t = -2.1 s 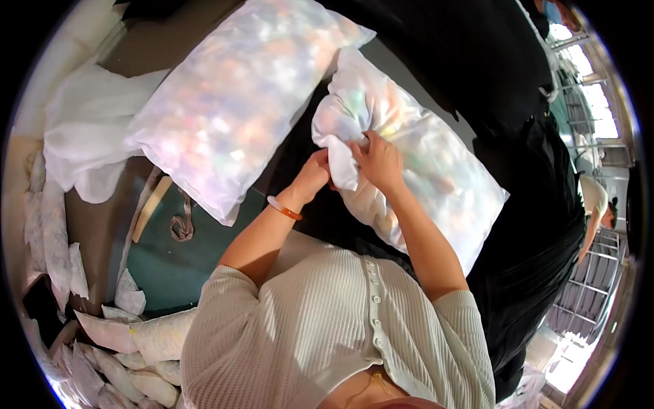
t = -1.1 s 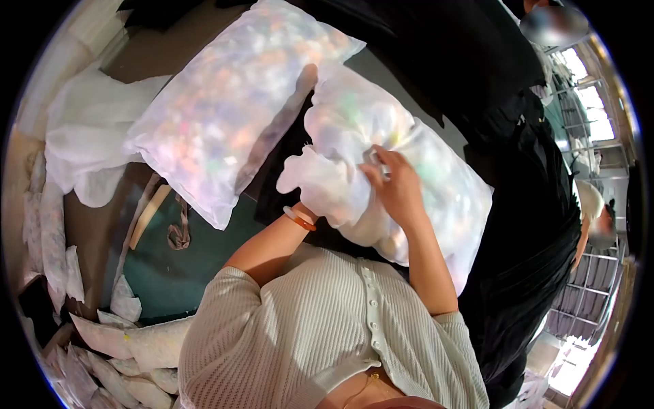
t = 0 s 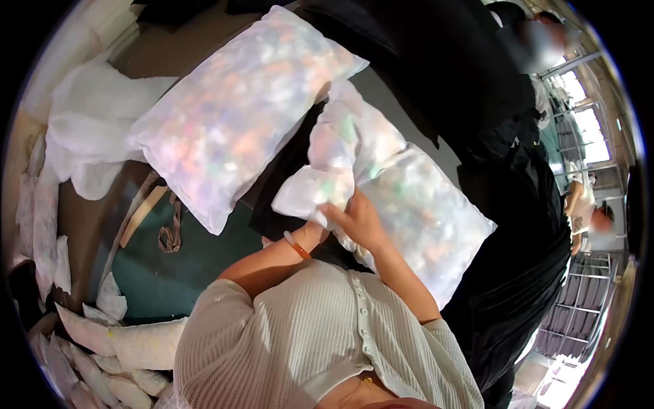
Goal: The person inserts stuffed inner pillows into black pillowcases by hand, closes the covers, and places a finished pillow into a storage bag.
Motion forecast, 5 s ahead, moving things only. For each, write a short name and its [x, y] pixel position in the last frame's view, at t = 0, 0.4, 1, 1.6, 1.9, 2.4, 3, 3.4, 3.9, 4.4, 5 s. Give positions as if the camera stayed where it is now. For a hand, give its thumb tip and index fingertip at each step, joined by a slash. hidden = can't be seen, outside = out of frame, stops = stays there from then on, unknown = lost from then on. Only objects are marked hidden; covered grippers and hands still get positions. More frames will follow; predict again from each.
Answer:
white inner pillow with multicolored stuffing: [393, 200] [396, 199] [386, 193] [389, 202] [406, 218] [396, 219] [423, 230] [417, 223] [437, 249] [434, 241] [417, 227]
left hand: [328, 189]/[339, 181] [351, 199]/[355, 194] [336, 152]/[343, 148] [362, 176]/[368, 172] [362, 185]/[367, 179] [346, 173]/[353, 166] [332, 175]/[339, 170] [312, 133]/[317, 128] [430, 198]/[434, 178] [416, 211]/[427, 190] [430, 231]/[441, 212]
right hand: [330, 205]/[340, 187] [348, 202]/[334, 198] [347, 173]/[358, 158] [386, 199]/[383, 202] [386, 166]/[375, 171] [348, 195]/[344, 196] [359, 199]/[355, 186] [410, 207]/[420, 189] [425, 236]/[449, 227] [452, 303]/[451, 301] [437, 230]/[454, 214]

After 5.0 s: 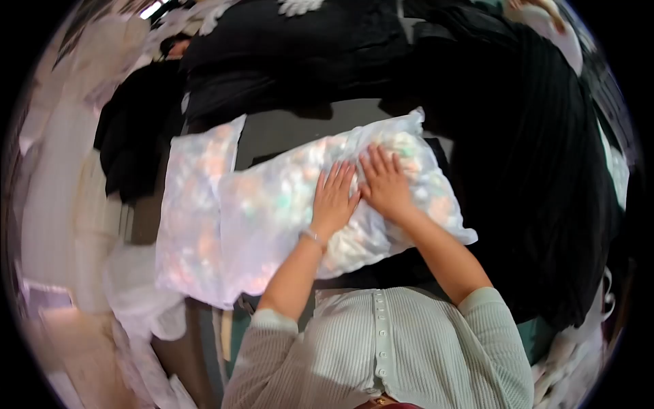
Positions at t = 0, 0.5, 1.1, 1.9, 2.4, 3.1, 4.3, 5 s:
white inner pillow with multicolored stuffing: [337, 202] [307, 222] [307, 221] [333, 202] [345, 206] [329, 219] [297, 211] [413, 283]
left hand: [358, 194]/[351, 169] [363, 195]/[349, 170] [298, 183]/[275, 168] [332, 181]/[319, 157] [334, 188]/[322, 163] [409, 187]/[408, 158] [306, 243]/[298, 208] [307, 206]/[308, 197]
right hand: [363, 187]/[364, 158] [368, 197]/[369, 164] [372, 196]/[371, 168] [340, 191]/[343, 157] [423, 170]/[441, 157] [428, 208]/[447, 192] [307, 228]/[315, 196] [453, 311]/[462, 300]

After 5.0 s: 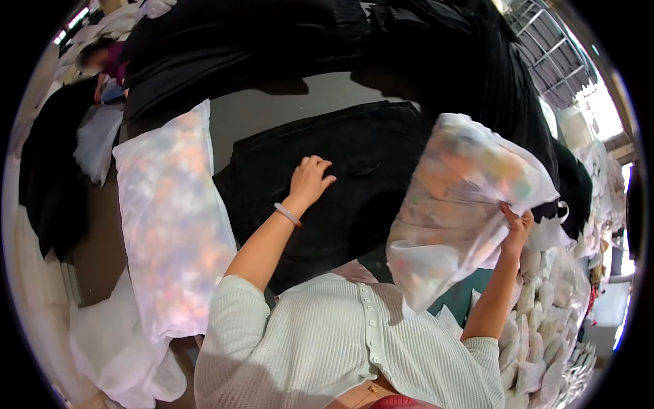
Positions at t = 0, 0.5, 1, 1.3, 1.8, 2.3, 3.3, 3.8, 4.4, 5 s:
white inner pillow with multicolored stuffing: [465, 204] [411, 190] [354, 188] [345, 195] [359, 189] [359, 186] [350, 187] [367, 187] [383, 181] [387, 181]
black plush pillowcase: [327, 194] [301, 199] [272, 190] [341, 103] [432, 137] [428, 122] [413, 106] [414, 105] [348, 120] [342, 130]
left hand: [331, 174]/[329, 165] [330, 170]/[332, 164] [321, 90]/[314, 91] [329, 100]/[328, 90] [405, 88]/[393, 87] [406, 102]/[392, 100] [357, 119]/[348, 108] [357, 118]/[348, 115] [309, 137]/[301, 133] [337, 156]/[325, 156]
right hand: [504, 208]/[506, 200] [447, 172]/[447, 157] [369, 161]/[374, 154] [371, 145]/[379, 147] [378, 146]/[398, 127] [387, 132]/[399, 131] [406, 107]/[406, 100] [400, 146]/[407, 133] [374, 190]/[371, 143] [313, 179]/[314, 166]

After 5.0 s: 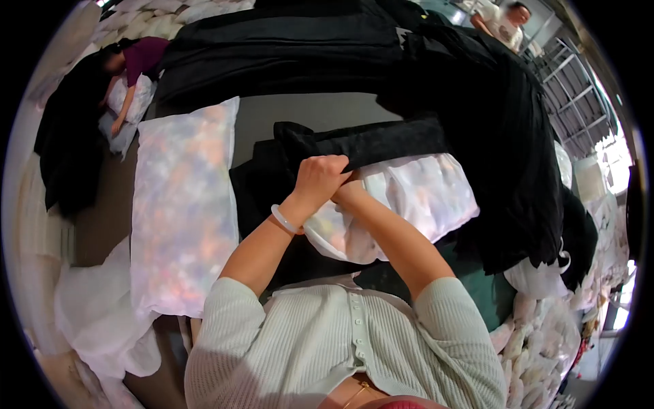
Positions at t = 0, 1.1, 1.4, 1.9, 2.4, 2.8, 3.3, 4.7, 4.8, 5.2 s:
white inner pillow with multicolored stuffing: [393, 204] [386, 208] [429, 193] [433, 169] [412, 163] [342, 181] [344, 202] [345, 160] [340, 161] [348, 177]
black plush pillowcase: [358, 148] [385, 142] [406, 140] [428, 202] [398, 199] [447, 165] [443, 157] [369, 224] [367, 222] [381, 226]
left hand: [350, 171]/[338, 170] [305, 180]/[309, 166] [470, 214]/[495, 186] [463, 170]/[482, 153] [438, 144]/[455, 124] [418, 188]/[422, 184] [430, 205]/[434, 196] [389, 209]/[391, 195] [393, 206]/[394, 195] [395, 248]/[377, 244]
right hand: [324, 190]/[327, 178] [459, 228]/[461, 225] [472, 210]/[462, 203] [430, 200]/[428, 188] [409, 176]/[408, 177] [438, 196]/[439, 198] [435, 198]/[442, 197] [389, 164]/[397, 141] [390, 165]/[399, 143] [397, 186]/[400, 184]

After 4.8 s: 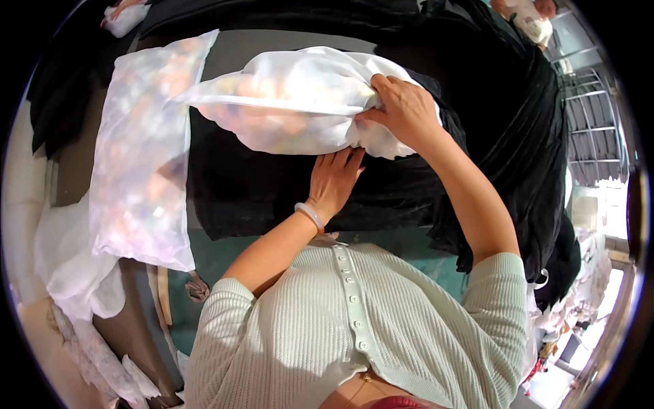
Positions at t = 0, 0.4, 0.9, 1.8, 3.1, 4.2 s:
white inner pillow with multicolored stuffing: [312, 104] [322, 125] [307, 124] [345, 140] [373, 127] hidden
black plush pillowcase: [322, 179] [331, 188] [278, 196] [218, 163] [289, 147] [283, 146]
left hand: [359, 166]/[363, 153] [344, 219]/[323, 209] [268, 191]/[271, 170] [291, 216]/[276, 209] [269, 122]/[248, 128] [272, 115]/[269, 120]
right hand: [361, 115]/[378, 90] [371, 144]/[375, 142] [325, 131]/[313, 125] [284, 216]/[268, 212] [289, 140]/[269, 131] [262, 106]/[272, 102]

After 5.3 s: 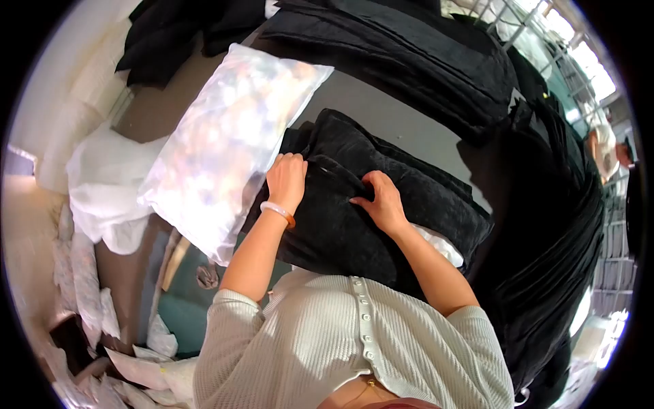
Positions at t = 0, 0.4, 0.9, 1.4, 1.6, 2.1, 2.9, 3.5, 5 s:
black plush pillowcase: [373, 199] [394, 211] [400, 220] [407, 220] [424, 224] [426, 222] [432, 225] [442, 235] [465, 246]
left hand: [304, 163]/[299, 166] [312, 164]/[312, 164] [360, 190]/[360, 187] [401, 224]/[401, 225] [405, 220]/[407, 213] [428, 224]/[428, 223] [406, 200]/[400, 195] [448, 227]/[448, 223] [489, 254]/[488, 252]
right hand: [355, 198]/[367, 180] [360, 202]/[373, 185] [365, 202]/[377, 180] [403, 215]/[406, 208] [431, 223]/[436, 213] [445, 228]/[453, 224] [446, 230]/[455, 227] [451, 233]/[461, 228] [477, 265]/[485, 264]

